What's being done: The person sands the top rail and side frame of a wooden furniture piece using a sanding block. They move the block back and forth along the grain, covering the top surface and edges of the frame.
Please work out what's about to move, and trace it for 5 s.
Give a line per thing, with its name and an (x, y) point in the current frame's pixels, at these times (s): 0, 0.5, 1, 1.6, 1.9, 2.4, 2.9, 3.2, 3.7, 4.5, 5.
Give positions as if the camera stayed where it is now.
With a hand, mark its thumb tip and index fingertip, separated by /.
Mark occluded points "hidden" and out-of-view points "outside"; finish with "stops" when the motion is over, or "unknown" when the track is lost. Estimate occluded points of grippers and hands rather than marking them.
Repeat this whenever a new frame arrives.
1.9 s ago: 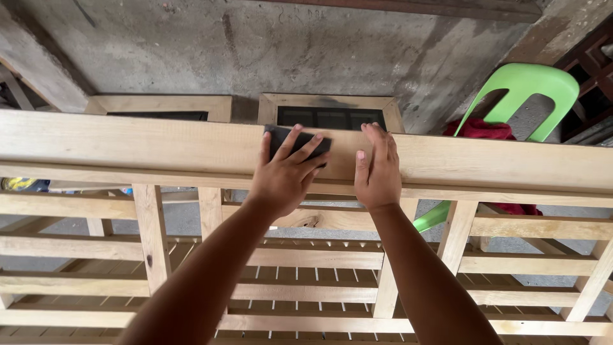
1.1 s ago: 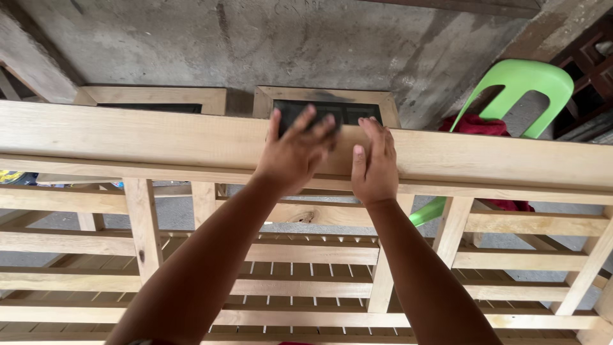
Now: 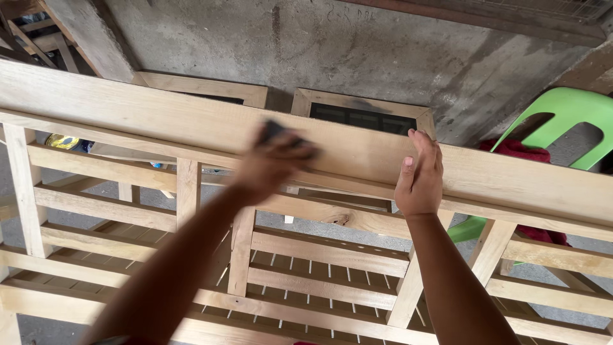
black sanding block: (286, 145) (330, 162) (226, 142) (342, 159) (352, 154) (349, 158) (360, 133) (357, 148) (373, 140) (378, 134) (360, 154)
left hand: (293, 170)/(316, 157) (337, 188)/(351, 176) (244, 164)/(257, 156) (366, 183)/(375, 171) (371, 180)/(379, 168) (375, 176)/(384, 165) (378, 165)/(386, 152) (381, 168)/(390, 157) (389, 174)/(400, 156) (396, 167)/(408, 148) (372, 182)/(389, 167)
right hand: (408, 156)/(415, 132) (410, 153)/(418, 132) (415, 155)/(419, 131) (434, 161)/(444, 134) (424, 157)/(439, 134) (417, 157)/(433, 134) (417, 157)/(433, 134) (417, 158)/(435, 134) (417, 157)/(433, 134) (417, 157)/(433, 135) (424, 157)/(435, 134)

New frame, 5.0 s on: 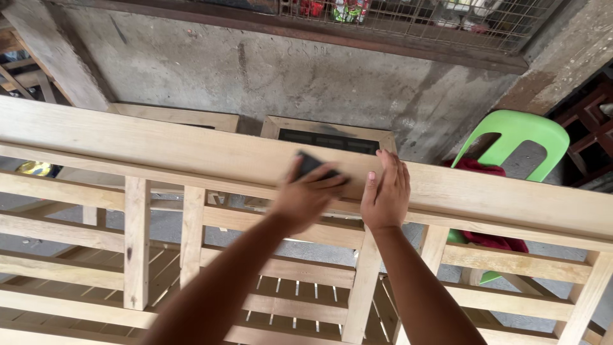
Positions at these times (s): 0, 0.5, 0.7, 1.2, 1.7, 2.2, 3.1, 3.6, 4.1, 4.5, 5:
black sanding block: (318, 172) (344, 171) (256, 168) (291, 179) (236, 164) (384, 181) (394, 178) (392, 187) (405, 179) (404, 183) (398, 194)
left hand: (330, 199)/(346, 184) (364, 202)/(372, 181) (271, 184)/(285, 173) (300, 208)/(313, 197) (250, 195)/(264, 187) (403, 218)/(406, 212) (417, 206)/(423, 194) (419, 210)/(423, 200) (428, 205)/(431, 194) (427, 204)/(430, 191) (424, 209)/(428, 198)
right hand: (372, 172)/(382, 151) (378, 171)/(385, 151) (379, 172)/(389, 152) (381, 178)/(393, 158) (385, 174)/(388, 154) (472, 186)/(471, 165) (456, 185)/(461, 166) (452, 185)/(460, 166) (448, 184)/(458, 166) stops

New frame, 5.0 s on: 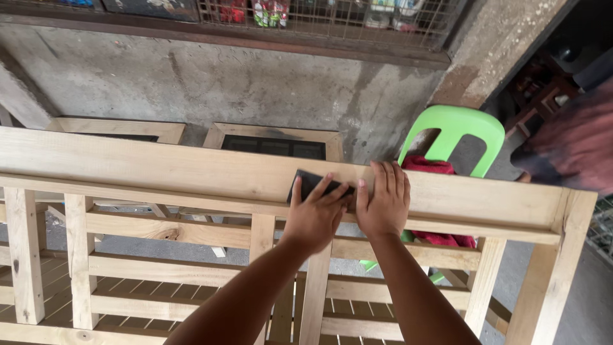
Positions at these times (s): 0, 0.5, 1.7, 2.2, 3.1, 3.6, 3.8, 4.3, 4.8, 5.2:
black sanding block: (321, 192) (324, 172) (257, 180) (311, 170) (201, 187) (275, 186) (192, 182) (272, 186) (390, 188) (358, 183)
left hand: (345, 206)/(351, 195) (344, 197)/(352, 189) (268, 198)/(282, 188) (321, 193)/(332, 174) (227, 197)/(237, 185) (289, 209)/(304, 197) (213, 201)/(225, 188) (293, 214)/(304, 201) (411, 226)/(417, 209) (381, 203)/(387, 190)
right hand: (362, 181)/(375, 162) (365, 181)/(373, 163) (372, 179)/(379, 163) (364, 173)/(372, 162) (357, 171)/(371, 158) (354, 192)/(366, 164) (351, 194)/(362, 165) (354, 195)/(365, 168) (421, 188)/(419, 165) (425, 186)/(430, 164)

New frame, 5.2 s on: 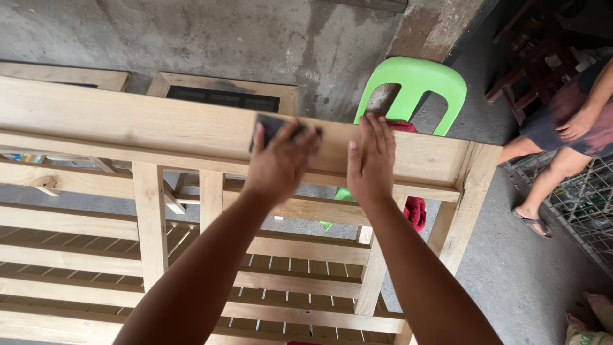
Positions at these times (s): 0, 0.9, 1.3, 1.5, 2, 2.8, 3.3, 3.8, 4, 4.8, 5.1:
black sanding block: (284, 137) (299, 144) (301, 131) (306, 143) (354, 144) (156, 125) (56, 115) outside outside outside outside
left hand: (307, 159)/(317, 145) (322, 165)/(330, 154) (324, 158)/(335, 143) (330, 167)/(339, 153) (375, 187)/(382, 165) (178, 148)/(191, 138) (82, 128)/(98, 117) outside outside outside outside
right hand: (352, 142)/(363, 118) (343, 144)/(356, 121) (342, 146)/(352, 121) (355, 149)/(360, 123) (377, 148)/(381, 125) (219, 130)/(237, 102) (171, 132)/(188, 94) (102, 127)/(119, 87) (81, 120)/(100, 82) (29, 111)/(50, 72) outside

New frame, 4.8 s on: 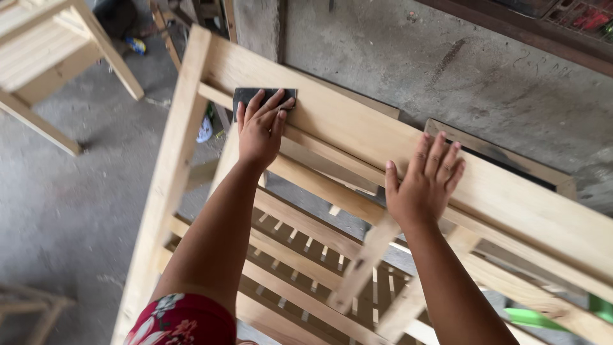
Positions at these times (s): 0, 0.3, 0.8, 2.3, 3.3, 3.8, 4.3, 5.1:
black sanding block: (263, 104) (232, 79) (225, 103) (248, 74) (250, 63) (239, 95) (211, 157) (244, 74)
left hand: (286, 113)/(295, 102) (243, 93)/(253, 78) (235, 117)/(230, 85) (259, 90)/(249, 52) (257, 76)/(247, 43) (248, 98)/(238, 67) (222, 153)/(216, 122) (247, 79)/(240, 47)
right hand: (391, 163)/(429, 134) (318, 133)/(355, 106) (289, 119)/(320, 87) (295, 122)/(325, 89) (287, 115)/(323, 87) stops

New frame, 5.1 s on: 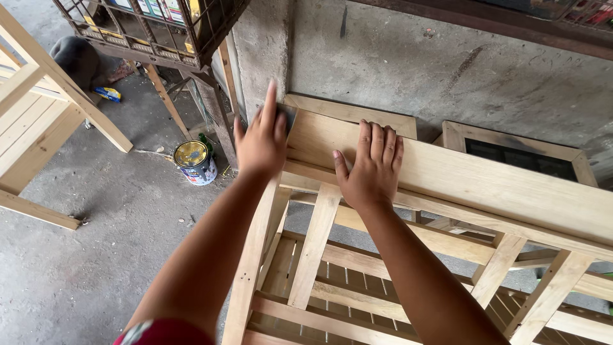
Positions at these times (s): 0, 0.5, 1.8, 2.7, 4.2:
black sanding block: (277, 121) (262, 182) (253, 241) (270, 185) (257, 212)
left hand: (280, 125)/(268, 94) (269, 173)/(255, 141) (261, 234)/(255, 205) (278, 200)/(260, 174) (262, 200)/(247, 171)
right hand: (337, 153)/(367, 121) (336, 151)/(368, 120) (338, 149)/(371, 117) (338, 150)/(373, 117) (306, 150)/(354, 112)

